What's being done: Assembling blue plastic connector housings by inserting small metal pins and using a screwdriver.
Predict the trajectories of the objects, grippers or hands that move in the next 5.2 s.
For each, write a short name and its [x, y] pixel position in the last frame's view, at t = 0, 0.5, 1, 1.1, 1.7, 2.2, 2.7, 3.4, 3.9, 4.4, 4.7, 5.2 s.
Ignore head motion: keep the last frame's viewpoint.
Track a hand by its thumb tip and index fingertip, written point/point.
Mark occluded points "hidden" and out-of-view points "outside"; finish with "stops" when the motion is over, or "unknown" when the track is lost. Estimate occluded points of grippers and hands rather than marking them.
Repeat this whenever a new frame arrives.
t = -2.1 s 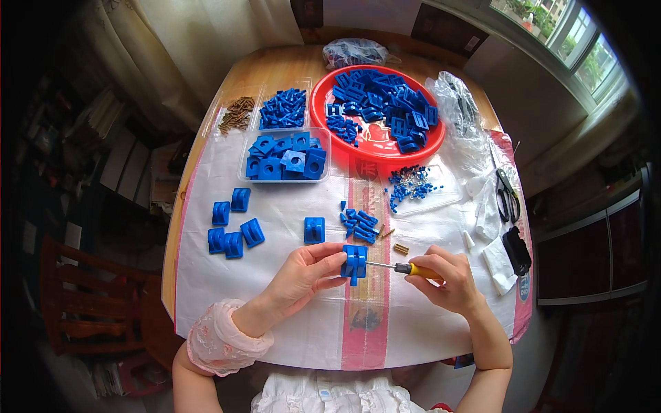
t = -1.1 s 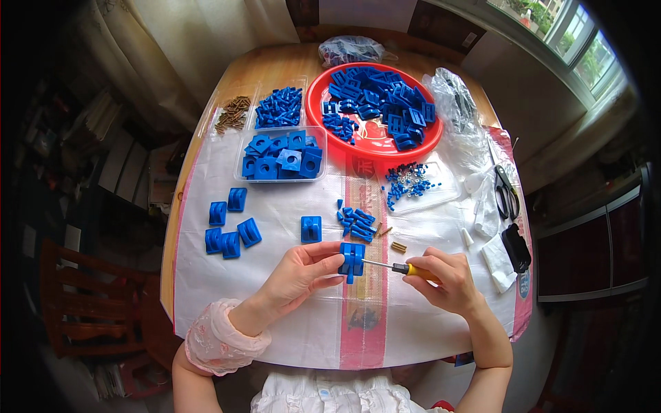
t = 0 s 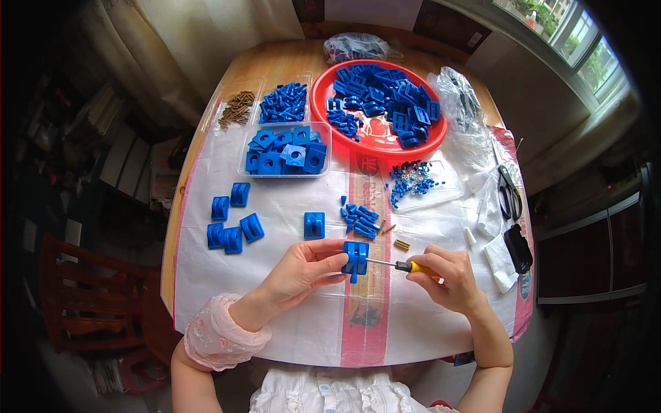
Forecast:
yellow-handled screwdriver: [411, 266] [412, 270] [411, 270] [411, 271] [412, 271] [412, 274] [407, 277] stops
right hand: [408, 277]/[416, 266] [408, 279]/[418, 261] [410, 280]/[418, 272] [410, 279]/[416, 272] [411, 282]/[419, 267] [410, 284]/[416, 272] [408, 279]/[407, 286] [405, 286]/[410, 270] [410, 275]/[402, 291] [400, 287]/[409, 279] [402, 285]/[412, 270] [399, 290]/[407, 275]

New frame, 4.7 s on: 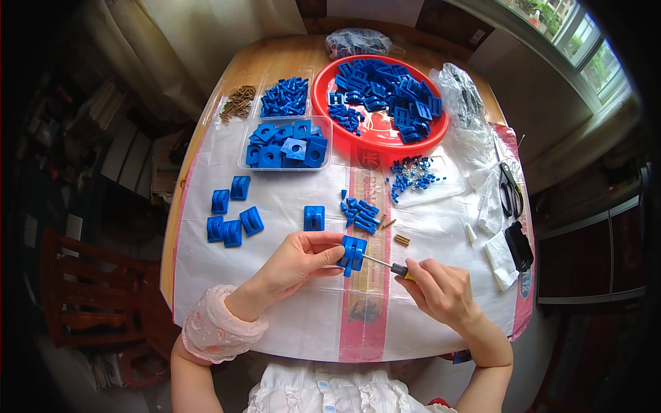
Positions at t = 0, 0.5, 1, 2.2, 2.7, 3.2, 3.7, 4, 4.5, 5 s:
yellow-handled screwdriver: [406, 273] [405, 276] [405, 276] [413, 270] [400, 301] [400, 298] [397, 300] [406, 296] [406, 295] [407, 285]
blue connector housing with lever: [352, 253] [352, 257] hidden [356, 253] [369, 267] [378, 275] [374, 275] [378, 277] [380, 278] [374, 275]
right hand: [402, 280]/[412, 265] [398, 285]/[407, 271] [399, 285]/[408, 272] [407, 275]/[416, 265] [384, 298]/[383, 272] [386, 300]/[385, 263] [384, 302]/[381, 264] [387, 297]/[382, 274] [385, 298]/[386, 278] [386, 293]/[394, 269]

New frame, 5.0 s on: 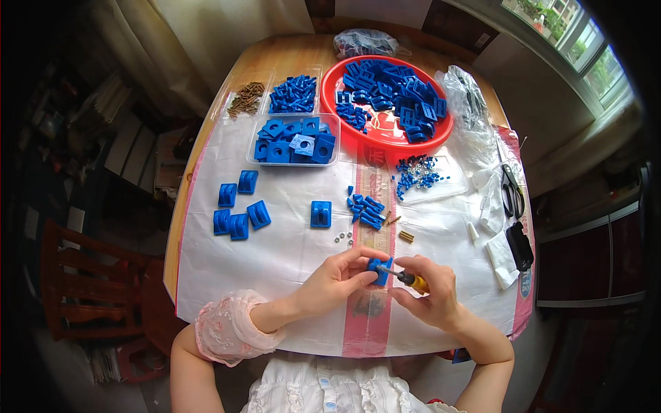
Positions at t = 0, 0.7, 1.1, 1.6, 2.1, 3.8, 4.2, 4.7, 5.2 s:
yellow-handled screwdriver: [411, 280] [410, 266] [409, 268] [408, 273] [429, 264] hidden [411, 265] stops
blue connector housing with lever: [379, 271] [364, 248] [362, 251] [359, 258] [303, 203] [301, 211] [305, 214] [303, 185] [303, 183]
blue connector housing with lever: [320, 214] [320, 214] [320, 214] [320, 214] [320, 214] [320, 214] [322, 216] [320, 189] [320, 185]
left hand: [375, 278]/[388, 257] [356, 245]/[371, 231] [359, 253]/[370, 239] [359, 262]/[370, 247] [304, 212]/[309, 192] [312, 219]/[311, 196] [322, 217]/[323, 203] [319, 187]/[318, 177] [318, 179]/[318, 165]
right hand: [391, 288]/[399, 264] [407, 271]/[414, 263] [409, 274]/[413, 263] [408, 280]/[412, 270] [421, 270]/[429, 260] unknown

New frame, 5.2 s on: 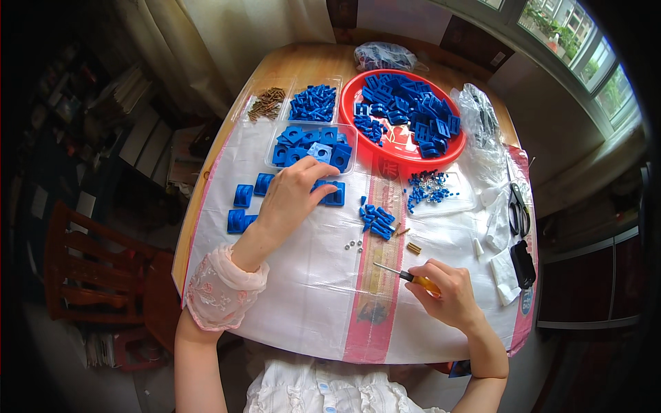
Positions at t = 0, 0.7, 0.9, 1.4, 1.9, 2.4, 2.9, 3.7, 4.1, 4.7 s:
yellow-handled screwdriver: [415, 278] [412, 277] [414, 277] [421, 276] [442, 262] [440, 260] [432, 251] [429, 255] [431, 256] [422, 268]
blue connector housing: hidden [276, 218] [276, 219] [328, 247] [364, 257] [365, 261] [374, 268] [372, 260] [376, 259] [380, 266]
small brass pin: hidden hidden hidden hidden hidden hidden hidden hidden [407, 257] [394, 274]
left hand: [332, 187]/[334, 173] [276, 230]/[277, 205] [278, 234]/[280, 199] [328, 265]/[337, 206] [363, 238]/[382, 247] [360, 243]/[375, 248] [374, 270]/[383, 256] [369, 263]/[383, 242] [371, 265]/[380, 246] [375, 271]/[383, 250]

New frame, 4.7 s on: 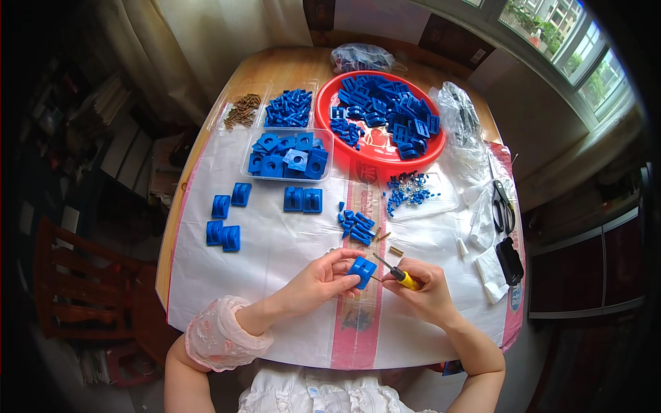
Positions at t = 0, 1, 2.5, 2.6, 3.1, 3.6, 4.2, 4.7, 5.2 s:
yellow-handled screwdriver: [402, 277] [405, 271] [425, 263] stops
blue connector housing: [362, 273] [345, 274] [350, 283] [350, 283] [350, 283] [346, 273] [375, 282] stops
small blue plastic lever: hidden hidden [375, 251] [387, 266] [386, 284] [391, 283] [399, 283] [395, 282] [389, 286]
left hand: [357, 277]/[365, 255] [353, 287]/[356, 266] [364, 257]/[364, 248] [374, 271]/[373, 262] [366, 295]/[373, 265] [346, 288]/[351, 256] [378, 293]/[384, 271] [381, 294]/[385, 277] [379, 298]/[384, 281]
right hand: [385, 286]/[391, 282] [397, 276]/[399, 270] [410, 268]/[411, 258] [398, 278]/[397, 266] [393, 287]/[395, 281] [388, 288]/[390, 283] [391, 285]/[392, 278] [388, 286]/[388, 279] [386, 290]/[385, 285]

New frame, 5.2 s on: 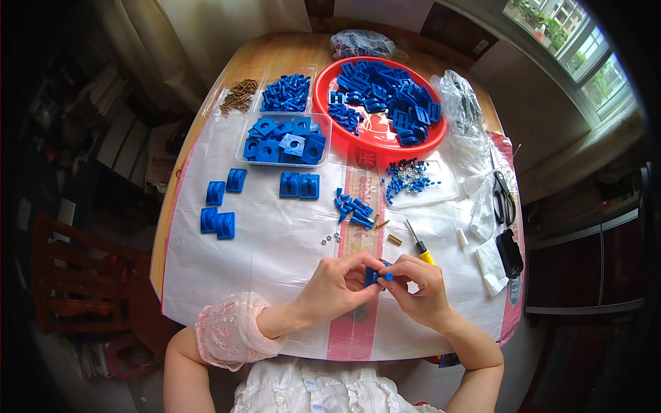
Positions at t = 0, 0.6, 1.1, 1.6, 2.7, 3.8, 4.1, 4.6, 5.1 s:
blue connector housing: [375, 274] [374, 277] [373, 268] [375, 273] [370, 262] [365, 276] [367, 268] [368, 296] [369, 310]
small brass pin: hidden hidden hidden hidden [388, 261] [387, 258] [388, 260] [416, 259] [374, 289]
small blue plastic lever: [387, 276] [383, 275] hidden hidden [359, 245] [357, 255] [359, 249] [372, 278] [374, 297]
left hand: [376, 288]/[382, 270] [380, 284]/[382, 271] [374, 280]/[380, 271] [375, 281]/[381, 270] [360, 251]/[371, 248] [356, 260]/[366, 263] [357, 252]/[367, 253] [365, 279]/[378, 282] [370, 293]/[389, 296]
right hand: [384, 279]/[384, 275] [387, 278]/[389, 268] [382, 282]/[385, 276] [384, 281]/[387, 275] [398, 266]/[400, 261] [397, 268]/[399, 266] [397, 268]/[401, 266] [417, 263]/[411, 260] [378, 289]/[369, 284]

